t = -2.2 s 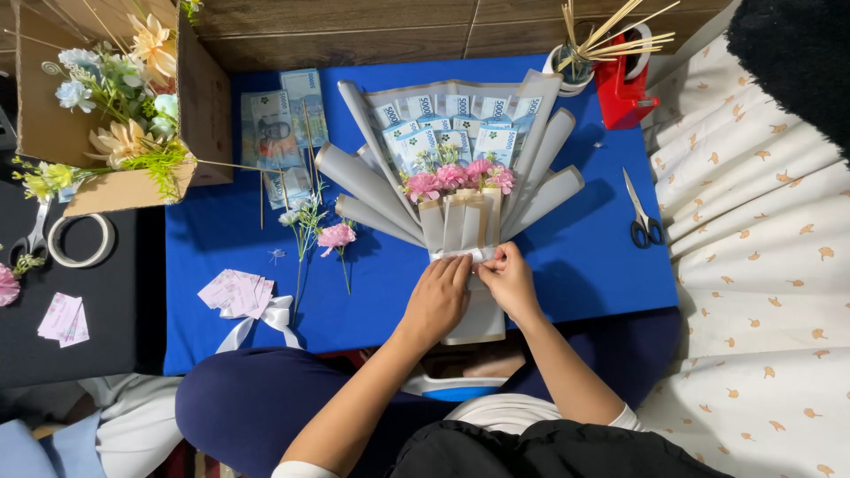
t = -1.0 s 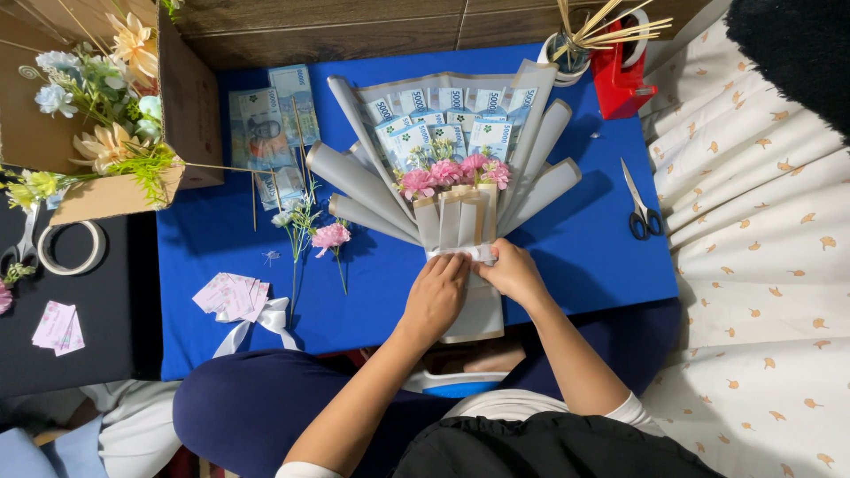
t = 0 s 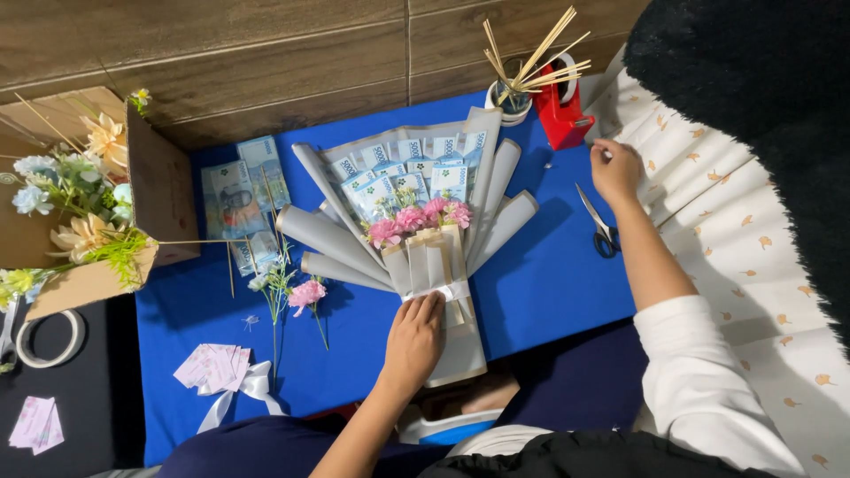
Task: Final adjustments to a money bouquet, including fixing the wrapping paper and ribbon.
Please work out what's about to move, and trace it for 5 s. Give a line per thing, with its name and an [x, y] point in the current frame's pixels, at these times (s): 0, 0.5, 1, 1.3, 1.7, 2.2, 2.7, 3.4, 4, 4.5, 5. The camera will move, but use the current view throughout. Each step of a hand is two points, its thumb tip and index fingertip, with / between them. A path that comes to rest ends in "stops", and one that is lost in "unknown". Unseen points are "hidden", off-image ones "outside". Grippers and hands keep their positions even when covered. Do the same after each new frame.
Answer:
white ribbon strip: [440, 292] [442, 292] [443, 289] [444, 289] [445, 289] [444, 290] [443, 293] [438, 296] [424, 303] stops
piece of clear tape: hidden hidden hidden [580, 119] [581, 122] [583, 125] [586, 126] [484, 224] [417, 293] stops
right hand: [594, 149]/[595, 146] [587, 107]/[579, 118] [582, 114]/[588, 113] [580, 123]/[589, 120] [581, 127]/[586, 121] [585, 127]/[585, 124] [590, 127]/[585, 131] [494, 229]/[490, 221] [437, 299]/[421, 289] [439, 297]/[419, 288] [431, 298]/[416, 282]

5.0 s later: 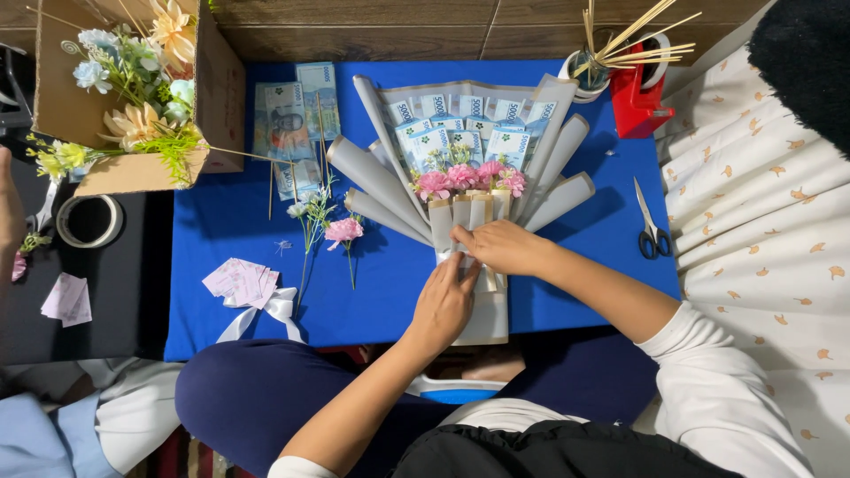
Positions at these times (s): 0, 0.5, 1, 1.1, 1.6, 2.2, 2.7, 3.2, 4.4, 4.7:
money bouquet in gray wrapping: [467, 189] [467, 187] [468, 189] [468, 188] [471, 189] [474, 189] [468, 191] [470, 190] [474, 192] [492, 193]
white ribbon strip: [464, 258] [463, 257] [468, 256] [468, 256] [476, 256] [478, 258] [473, 259] [472, 259] [475, 272] [480, 283]
left hand: [469, 282]/[477, 263] [471, 284]/[479, 263] [473, 283]/[480, 262] [472, 282]/[479, 261] [469, 285]/[479, 262] [463, 278]/[466, 256] [461, 264]/[428, 253] [467, 262]/[436, 254] [475, 276]/[435, 250] [485, 292]/[455, 242]
right hand: [470, 256]/[459, 238] [480, 253]/[459, 226] [474, 246]/[482, 216] [478, 247]/[487, 218] [499, 267]/[520, 253] [480, 260]/[504, 251] [480, 260]/[503, 253] [487, 250]/[501, 250] [482, 278]/[497, 244] [489, 289]/[498, 243]

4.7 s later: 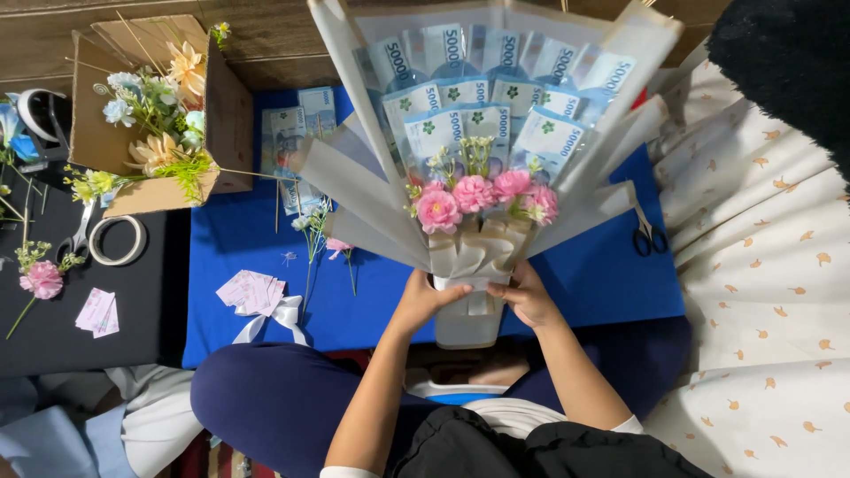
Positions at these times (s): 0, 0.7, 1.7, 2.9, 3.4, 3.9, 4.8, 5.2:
money bouquet in gray wrapping: [478, 195] [480, 221] [468, 208] [475, 201] [469, 194] stops
white ribbon strip: [471, 281] hidden [473, 294] [476, 271] [471, 259] stops
left hand: [474, 289]/[445, 244] [470, 302]/[454, 254] [475, 296]/[459, 258] [474, 269]/[443, 235] [468, 262]/[430, 244] [460, 261]/[427, 245] [460, 265]/[445, 264] [461, 270]/[455, 263]
right hand: [480, 287]/[489, 243] [492, 299]/[498, 258] [475, 291]/[499, 232] [495, 248]/[505, 223] [496, 229]/[509, 217] [524, 243]/[530, 230] [492, 262]/[490, 255] [486, 267]/[485, 259]

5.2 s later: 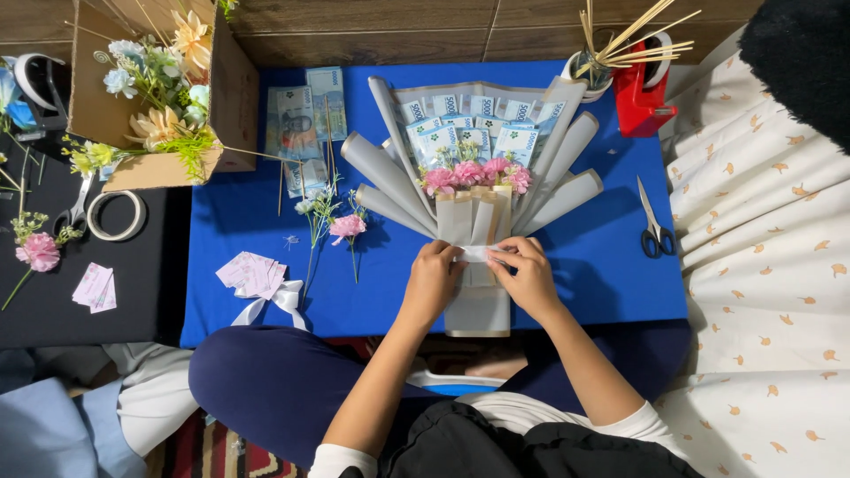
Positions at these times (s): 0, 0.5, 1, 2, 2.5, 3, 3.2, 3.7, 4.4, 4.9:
left hand: [464, 264]/[459, 256] [469, 260]/[460, 246] [473, 256]/[460, 248] [472, 256]/[460, 249] [472, 267]/[465, 252] [467, 263]/[469, 250] [466, 264]/[469, 251] [469, 266]/[469, 255] [468, 267]/[468, 259] [468, 266]/[477, 254]

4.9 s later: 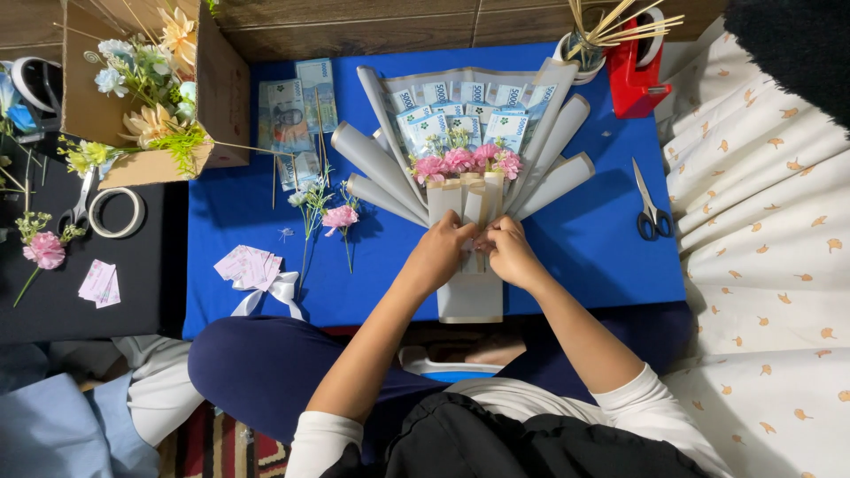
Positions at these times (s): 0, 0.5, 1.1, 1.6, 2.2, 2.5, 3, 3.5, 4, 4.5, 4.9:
white ribbon strip: [473, 244] [476, 242] [477, 242] [476, 243] [474, 239] [472, 238] [469, 240] [467, 238] [450, 234] [416, 240] [390, 244]
left hand: [460, 253]/[468, 240] [468, 253]/[468, 243] [468, 249]/[470, 247] [466, 250]/[472, 245] [460, 245]/[458, 241] [461, 246]/[457, 224] [458, 237]/[457, 234] [457, 234]/[450, 229] [451, 234]/[447, 235] [389, 236]/[386, 236] [454, 253]/[448, 235]
right hand: [483, 246]/[481, 246] [483, 248]/[482, 247] [483, 250]/[485, 252] [483, 250]/[483, 252] [484, 252]/[480, 254] [485, 253]/[481, 255] [484, 254]/[477, 255] [482, 253]/[477, 253] [482, 251]/[471, 247] [456, 257]/[460, 243] [456, 256]/[462, 239]

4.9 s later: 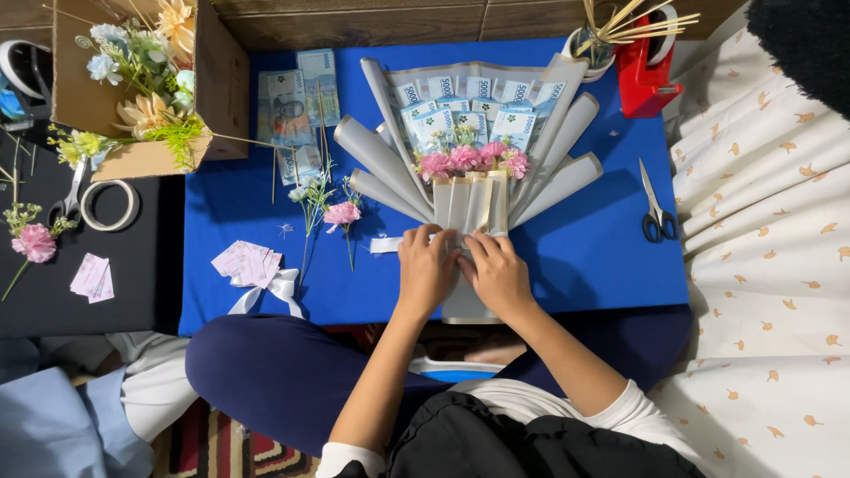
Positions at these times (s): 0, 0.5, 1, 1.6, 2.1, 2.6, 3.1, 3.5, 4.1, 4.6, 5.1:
white ribbon strip: [390, 244] [390, 244] [390, 246] [401, 243] [399, 243] [400, 243] [406, 244] [416, 243] [414, 240] [414, 241] [428, 237]
left hand: [458, 255]/[452, 236] [469, 257]/[458, 228] [467, 261]/[469, 231] [473, 257]/[476, 237] [471, 259]/[477, 236] [466, 259]/[462, 227] [462, 269]/[442, 229] [412, 252]/[410, 255] [415, 241]/[415, 251] [423, 246]/[423, 257] [438, 244]/[433, 258]
right hand: [460, 258]/[467, 240] [476, 257]/[472, 240] [481, 246]/[476, 236] [519, 235]/[519, 234] [496, 239]/[497, 233] [471, 245]/[469, 241] [470, 247]/[465, 247] [464, 245]/[457, 245] [464, 251]/[439, 249] stops

